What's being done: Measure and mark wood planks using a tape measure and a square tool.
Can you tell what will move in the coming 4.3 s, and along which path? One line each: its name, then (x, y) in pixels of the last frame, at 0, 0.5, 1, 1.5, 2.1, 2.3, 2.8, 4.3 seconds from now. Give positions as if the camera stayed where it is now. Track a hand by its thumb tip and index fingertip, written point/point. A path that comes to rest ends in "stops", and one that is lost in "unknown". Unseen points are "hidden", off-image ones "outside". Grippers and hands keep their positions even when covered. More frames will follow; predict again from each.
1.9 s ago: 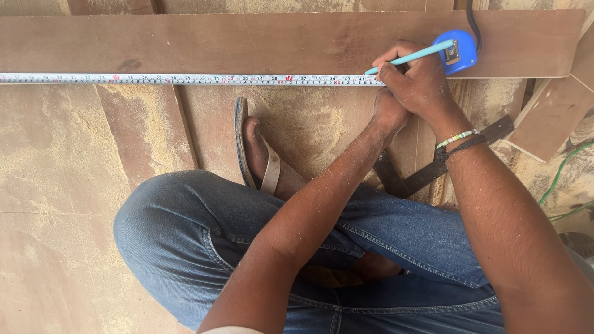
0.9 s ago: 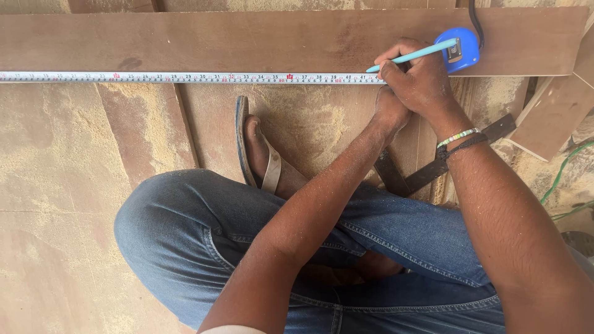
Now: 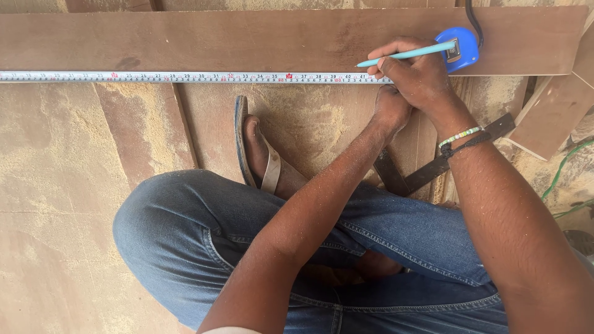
blue tape measure: (458, 50) (453, 50) (451, 51) (450, 54) (451, 55) (429, 56) (411, 27) (414, 54)
light blue pencil: (407, 55) (409, 54) (406, 58) (405, 62) (418, 48) outside (557, 307) (450, 40)
left hand: (416, 88)/(418, 96) (416, 88)/(414, 93) (412, 89)/(414, 93) (414, 90)/(413, 91) (408, 88)/(414, 101) (403, 80)/(413, 91) (401, 55)/(413, 64) (404, 70)/(409, 74)
right hand: (384, 60)/(374, 56) (386, 61)/(378, 62) (383, 63)/(376, 64) (383, 67)/(376, 67) (397, 39)/(384, 38) outside outside/(589, 311) (420, 40)/(423, 35)

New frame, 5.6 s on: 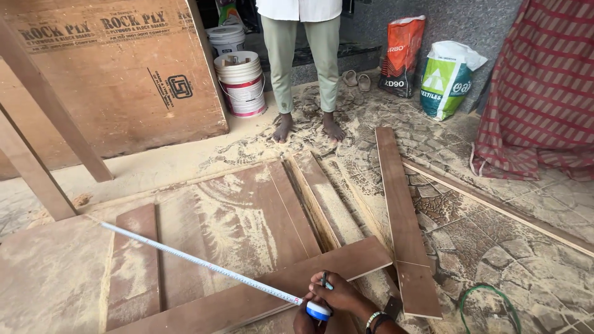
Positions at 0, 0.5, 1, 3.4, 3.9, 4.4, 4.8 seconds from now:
blue tape measure: (318, 311) (353, 326) (351, 328) hidden hidden hidden hidden
light blue pencil: (325, 280) (329, 281) (355, 271) (326, 281) (325, 281) (325, 285) (333, 281)
long brown plywood plank: (227, 306) (227, 306) (227, 306) (227, 306) (227, 306) (227, 306) (164, 312)
right hand: (311, 288)/(312, 285) (316, 281)/(319, 275) (339, 267)/(336, 270) (317, 285)/(320, 279) (316, 285)/(319, 279) (316, 288)/(319, 281) (329, 281)/(333, 280)

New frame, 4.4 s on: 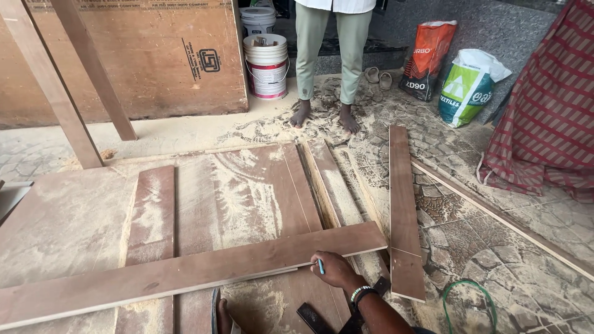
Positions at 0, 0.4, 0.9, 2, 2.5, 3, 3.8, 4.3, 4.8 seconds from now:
light blue pencil: (321, 266) (329, 265) (301, 297) (295, 281) (327, 278) (321, 253) (337, 294) (334, 285) (331, 257)
black metal try square: (355, 322) (355, 322) (355, 322) (355, 322) (355, 322) (355, 322) (305, 305) (298, 275) (314, 277)
long brown plywood plank: (200, 271) (171, 265) (191, 259) (210, 271) (187, 276) stops
right hand: (312, 268)/(315, 262) (325, 264)/(328, 264) (296, 290)/(293, 294) (295, 281)/(298, 289) (330, 283)/(336, 284) (325, 257)/(328, 257) (318, 286)/(326, 299) (317, 273)/(318, 283) (318, 266)/(323, 246)

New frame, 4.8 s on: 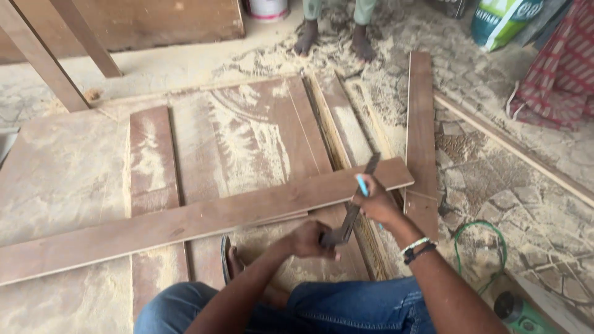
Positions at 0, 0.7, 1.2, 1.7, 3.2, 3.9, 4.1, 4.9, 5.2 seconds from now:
light blue pencil: (365, 189) (326, 191) (324, 229) (315, 242) (320, 220) (319, 225) (316, 234) stops
black metal try square: (354, 210) (295, 176) (307, 183) (297, 189) (306, 187) stops
left hand: (336, 258)/(326, 246) (293, 216)/(291, 211) (304, 226)/(301, 217) (305, 210)/(283, 189) (292, 234)/(295, 182) (290, 236)/(293, 184) stops
right hand: (352, 198)/(356, 179) (314, 197)/(325, 208) (320, 212)/(320, 222) (311, 227)/(308, 239) (314, 214)/(315, 222) (312, 215)/(307, 229) stops

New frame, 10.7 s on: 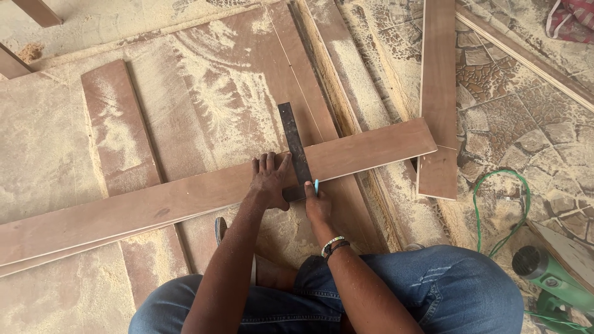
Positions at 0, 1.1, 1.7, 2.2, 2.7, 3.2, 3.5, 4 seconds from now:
light blue pencil: (316, 190) (332, 152) (334, 150) (326, 152) (320, 158) (313, 160) stops
right hand: (308, 182)/(307, 196) (328, 149)/(324, 147) (330, 148)/(328, 140) (321, 155)/(319, 143) (318, 160)/(315, 149) (310, 163)/(308, 152) (313, 160)/(309, 154) (310, 158)/(308, 154)

